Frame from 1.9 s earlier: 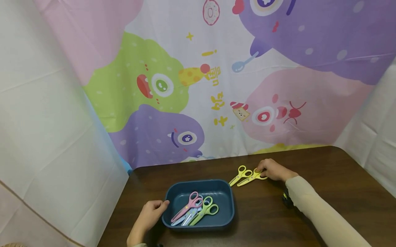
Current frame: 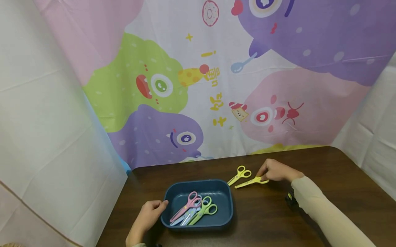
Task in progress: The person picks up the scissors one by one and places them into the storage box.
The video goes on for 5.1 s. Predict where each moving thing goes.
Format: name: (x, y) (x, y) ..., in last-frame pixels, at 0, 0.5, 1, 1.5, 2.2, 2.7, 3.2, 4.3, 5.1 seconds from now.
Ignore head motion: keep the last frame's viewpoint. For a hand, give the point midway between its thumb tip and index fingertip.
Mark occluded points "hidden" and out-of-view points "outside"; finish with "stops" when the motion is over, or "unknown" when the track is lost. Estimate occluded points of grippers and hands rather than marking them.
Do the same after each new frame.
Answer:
yellow scissors: (252, 181) (252, 180) (250, 175) (244, 175) (241, 172) (238, 170) (235, 169) (224, 173) (216, 177)
right hand: (254, 176) (254, 174) (251, 169) (246, 169) (244, 166) (242, 164) (238, 163) (227, 166) (219, 170)

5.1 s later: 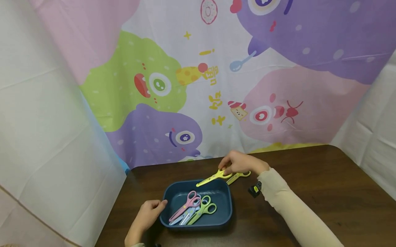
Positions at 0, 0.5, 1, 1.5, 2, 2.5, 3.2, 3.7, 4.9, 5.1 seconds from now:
yellow scissors: (215, 176) (211, 179) (208, 180) (205, 182) (202, 183) (196, 186) (190, 190) (188, 194) (185, 199) (186, 200)
right hand: (218, 169) (214, 172) (211, 172) (209, 174) (206, 175) (200, 177) (194, 181) (192, 184) (189, 189) (188, 190)

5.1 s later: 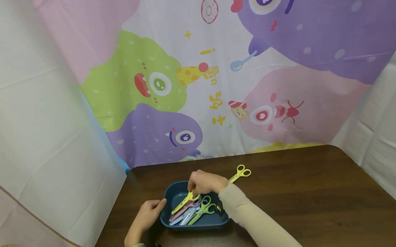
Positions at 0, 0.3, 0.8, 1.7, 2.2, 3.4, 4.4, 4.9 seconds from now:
right hand: (189, 190) (187, 193) (187, 194) (186, 193) (193, 188) (211, 177) (223, 158) (227, 155)

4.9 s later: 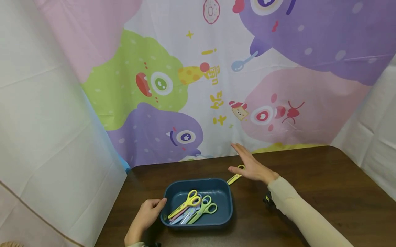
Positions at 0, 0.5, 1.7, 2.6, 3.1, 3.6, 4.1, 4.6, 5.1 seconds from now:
right hand: (227, 155) (229, 161) (237, 169) (238, 172) (238, 174) (239, 176) (240, 176) (241, 177) (243, 176)

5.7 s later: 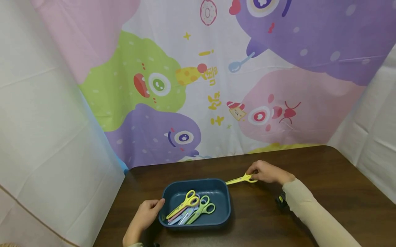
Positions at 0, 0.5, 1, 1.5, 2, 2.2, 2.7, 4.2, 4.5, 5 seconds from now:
yellow scissors: (243, 178) (242, 176) (241, 174) (239, 173) (238, 173) (237, 173) (233, 170) (213, 174) (210, 176) (207, 179)
right hand: (244, 174) (244, 172) (244, 170) (243, 169) (241, 168) (240, 168) (237, 165) (218, 169) (216, 170) (212, 172)

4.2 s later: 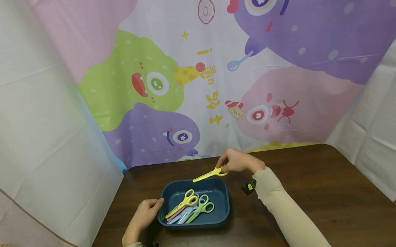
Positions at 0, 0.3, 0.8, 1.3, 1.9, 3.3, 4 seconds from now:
yellow scissors: (212, 174) (209, 175) (206, 178) (202, 183) (196, 191) (190, 203) (189, 205)
right hand: (217, 168) (215, 169) (211, 171) (207, 176) (201, 182) (193, 194) (192, 196)

